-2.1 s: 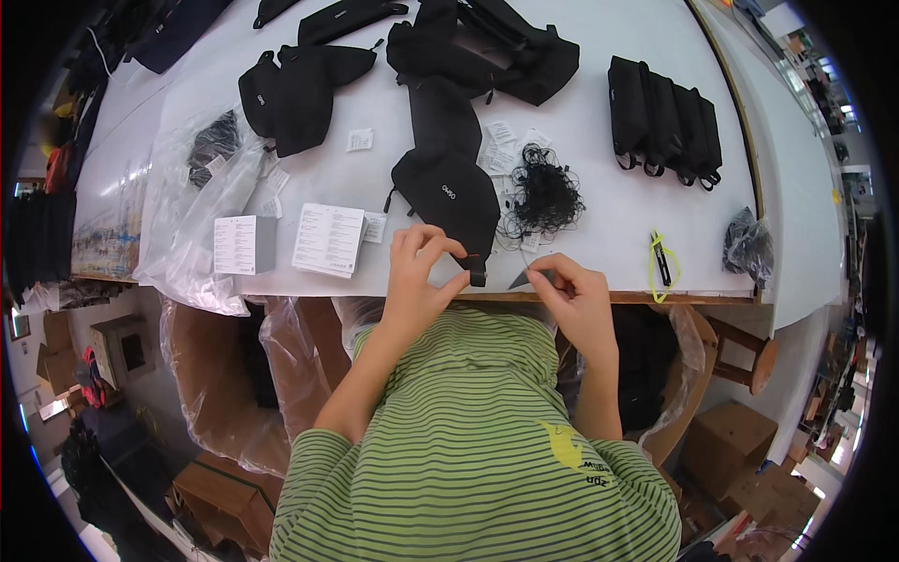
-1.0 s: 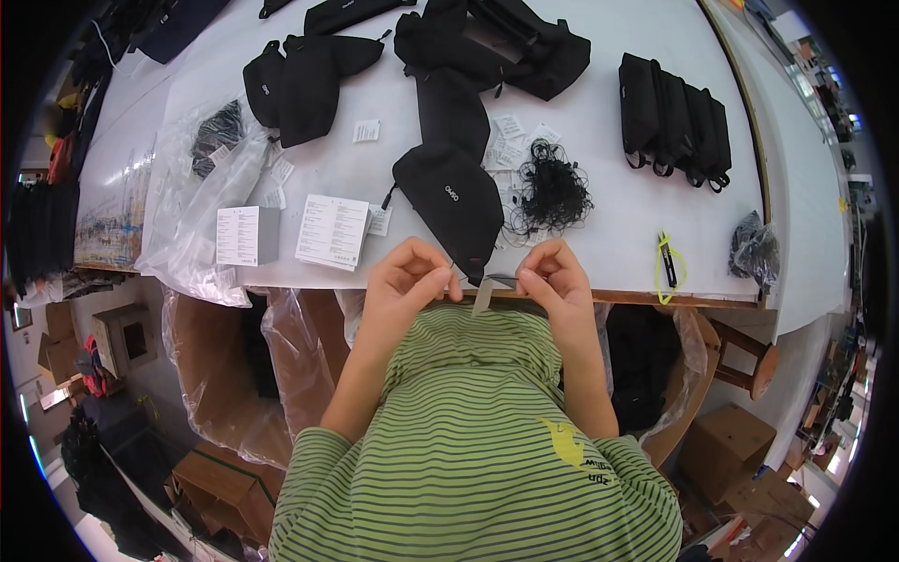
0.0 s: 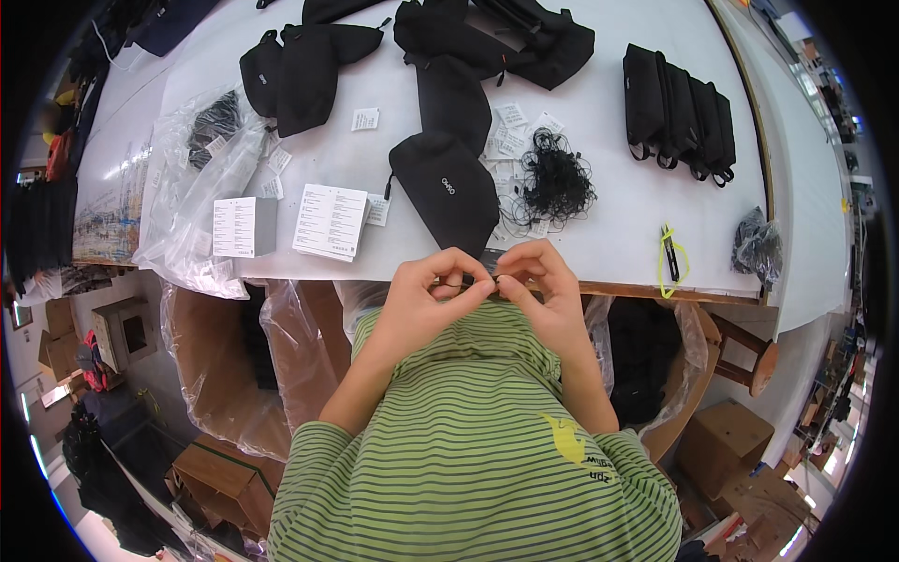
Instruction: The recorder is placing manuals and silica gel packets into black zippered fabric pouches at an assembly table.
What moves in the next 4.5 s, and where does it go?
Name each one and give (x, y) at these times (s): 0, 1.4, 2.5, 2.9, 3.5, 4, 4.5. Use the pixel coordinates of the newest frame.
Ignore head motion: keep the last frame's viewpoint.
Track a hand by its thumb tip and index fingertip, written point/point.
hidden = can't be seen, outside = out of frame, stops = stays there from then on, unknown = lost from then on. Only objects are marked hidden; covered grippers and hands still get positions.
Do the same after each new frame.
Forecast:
black zippered pouch: (447, 191) (441, 202) (449, 243) (452, 258) (459, 249) (460, 249) (447, 254)
gray manual tag with string: (492, 261) (477, 294) (492, 301) (497, 304) (495, 301) (496, 301) (496, 312)
left hand: (485, 286)/(479, 281) (500, 341)/(494, 328) (437, 275)/(448, 253) (435, 282)/(447, 263) (442, 269)/(445, 256) (443, 276)/(446, 258) (431, 284)/(437, 272)
right hand: (502, 280)/(506, 259) (471, 268)/(466, 236) (507, 263)/(494, 240) (499, 268)/(487, 247) (490, 246)/(479, 233) (493, 248)/(481, 234) (464, 277)/(464, 265)

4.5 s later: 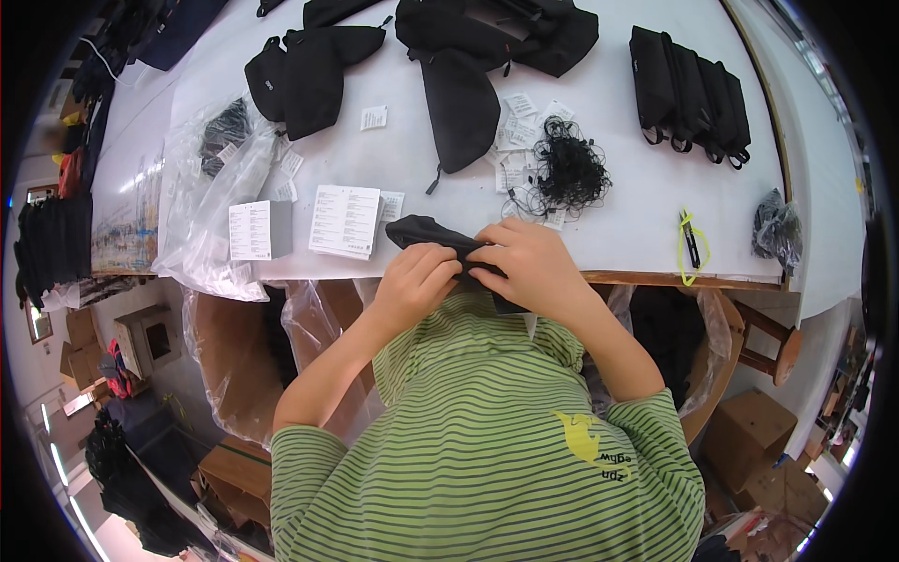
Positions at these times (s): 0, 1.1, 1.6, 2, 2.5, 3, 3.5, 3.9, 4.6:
black zippered pouch: (461, 247) (457, 247) (470, 244) (485, 233) (482, 242) (485, 223) (485, 228) (484, 237) (484, 229)
gray manual tag with string: (514, 305) hidden (506, 304) (496, 306) (554, 301) (645, 313) (669, 194) (648, 195) (644, 203)
left hand: (449, 279)/(453, 267) (445, 277)/(453, 262) (457, 273)/(465, 255) (471, 263)/(487, 241) (478, 284)/(499, 263) (496, 256)/(508, 221) (448, 262)/(457, 240) (437, 261)/(447, 245) (438, 249)/(440, 232)
right hand: (480, 270)/(479, 259) (480, 278)/(481, 276) (500, 265)/(499, 250) (512, 335)/(525, 283) (542, 302)/(550, 289) (672, 316)/(647, 297) (679, 196)/(668, 222) (646, 193)/(641, 191) (646, 203)/(629, 199)

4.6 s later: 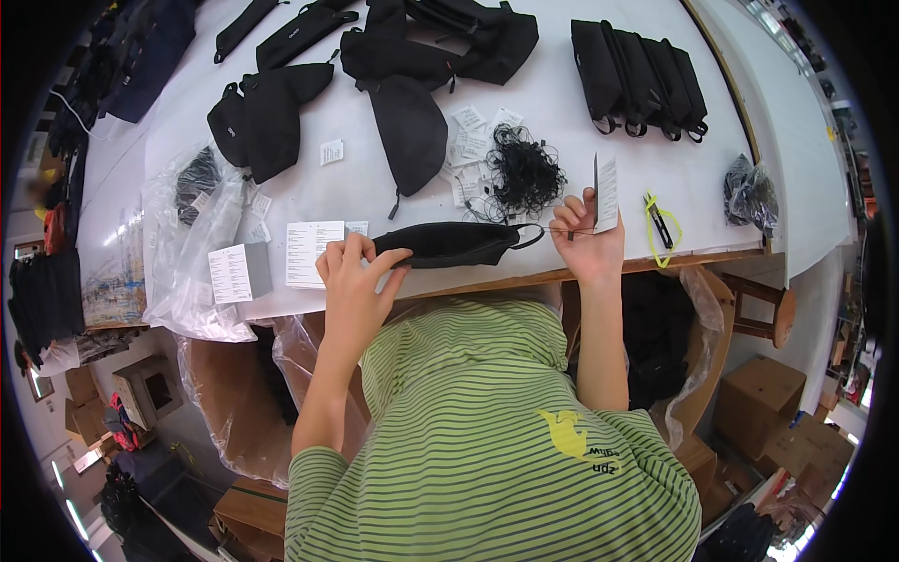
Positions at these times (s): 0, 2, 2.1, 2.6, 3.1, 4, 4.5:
gray manual tag with string: (604, 194) (601, 180) (601, 180) (552, 180) hidden hidden hidden
right hand: (606, 193)/(588, 192) (600, 182)/(590, 181) (599, 182)/(590, 183) (564, 171)/(552, 172) (456, 258)/(453, 238) (539, 231)/(525, 216) (536, 231)/(532, 203)

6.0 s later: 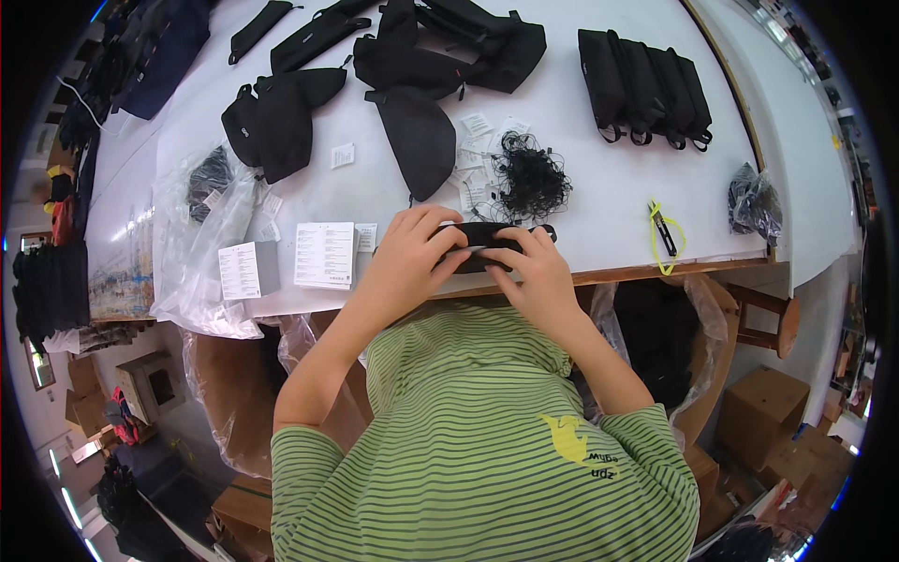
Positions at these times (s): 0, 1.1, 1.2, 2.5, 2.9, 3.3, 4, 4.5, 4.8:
black zippered pouch: (472, 244) (470, 249) (472, 249) (488, 265) (442, 243) (432, 247) (430, 249) (455, 262) (464, 258)
left hand: (464, 260)/(463, 237) (457, 259)/(454, 245) (454, 254)/(452, 238) (490, 273)/(496, 256) (439, 233)/(455, 231) (427, 234)/(445, 234) (419, 255)/(430, 242) (416, 263)/(387, 239) (427, 256)/(410, 239)
right hand: (495, 269)/(488, 253) (522, 254)/(523, 228) (520, 248)/(523, 235) (529, 205)/(536, 193) (478, 291)/(479, 281) (470, 311)/(473, 308) (460, 313)/(469, 259) (505, 274)/(502, 256) (509, 262)/(513, 248)

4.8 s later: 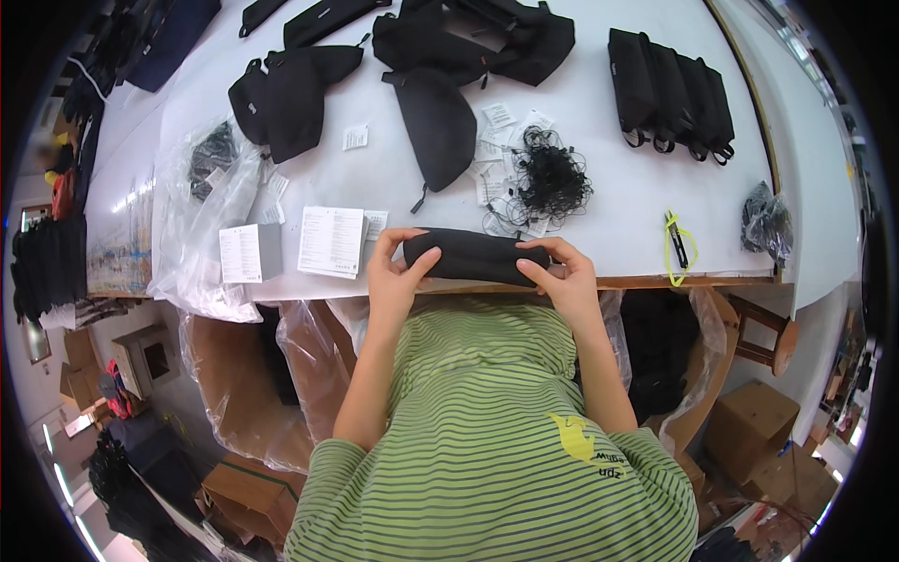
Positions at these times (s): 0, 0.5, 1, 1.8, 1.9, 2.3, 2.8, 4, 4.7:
black zippered pouch: (475, 257) (511, 260) (568, 263) (714, 109) (718, 119) (729, 117) stops
gray manual tag: hidden hidden hidden hidden hidden (245, 254) (246, 257) (309, 267) (398, 274)
thin black tag string: hidden hidden hidden hidden hidden hidden hidden (620, 138) (628, 234)
left hand: (436, 251)/(419, 233) (457, 276)/(449, 257) (484, 285)/(482, 247) (442, 277)/(444, 273) (444, 277)/(446, 273) (313, 238)/(291, 226) (320, 243)/(293, 231) (309, 257)/(298, 234) (415, 288)/(405, 263)
right hand: (520, 264)/(525, 248) (597, 254)/(595, 228) (603, 281)/(591, 271) (724, 141)/(722, 122) (721, 147)/(721, 128) (657, 152)/(662, 141) (577, 168)/(585, 169) (639, 126)/(646, 119) (665, 239)/(666, 228)

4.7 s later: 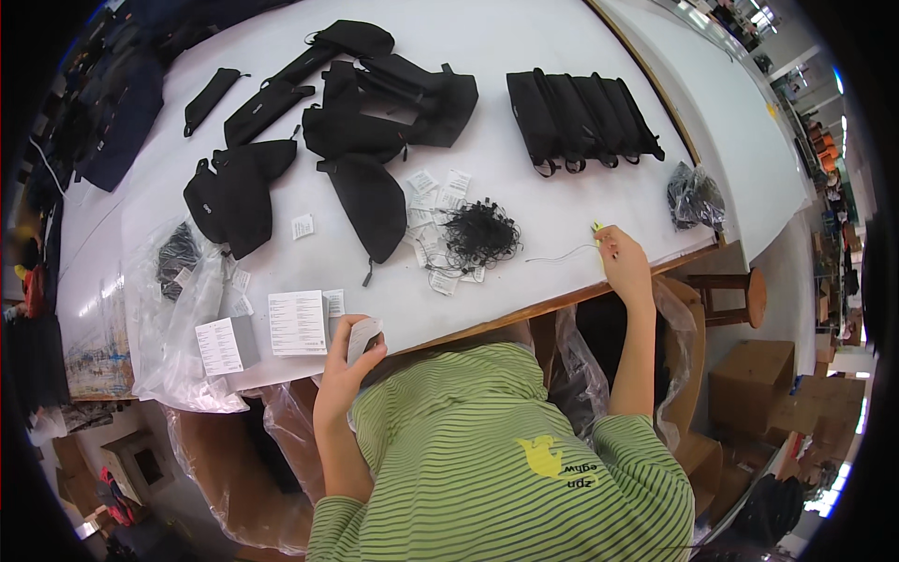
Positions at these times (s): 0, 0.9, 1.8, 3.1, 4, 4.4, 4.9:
black zippered pouch: (369, 204) (369, 204) (369, 204) (369, 204) (382, 291) (400, 290) (404, 288)
gray manual tag: (364, 339) (407, 327) (419, 335) (436, 321) (454, 339) (471, 332) (468, 320)
thin black tag string: (565, 254) (450, 301) (440, 314) (439, 312) (466, 316) (476, 314) (458, 337)
left hand: (382, 349)/(369, 329) (427, 325)/(418, 304) (430, 331)/(424, 318) (429, 307)/(423, 300) (327, 250)/(328, 236) (411, 338)/(399, 335) (447, 352)/(436, 355)
right hand: (599, 248)/(598, 238) (455, 310)/(456, 305) (444, 322)/(452, 321) (452, 331)/(455, 330) (472, 338)/(474, 335) (485, 335)/(486, 332) (475, 333)/(478, 326)

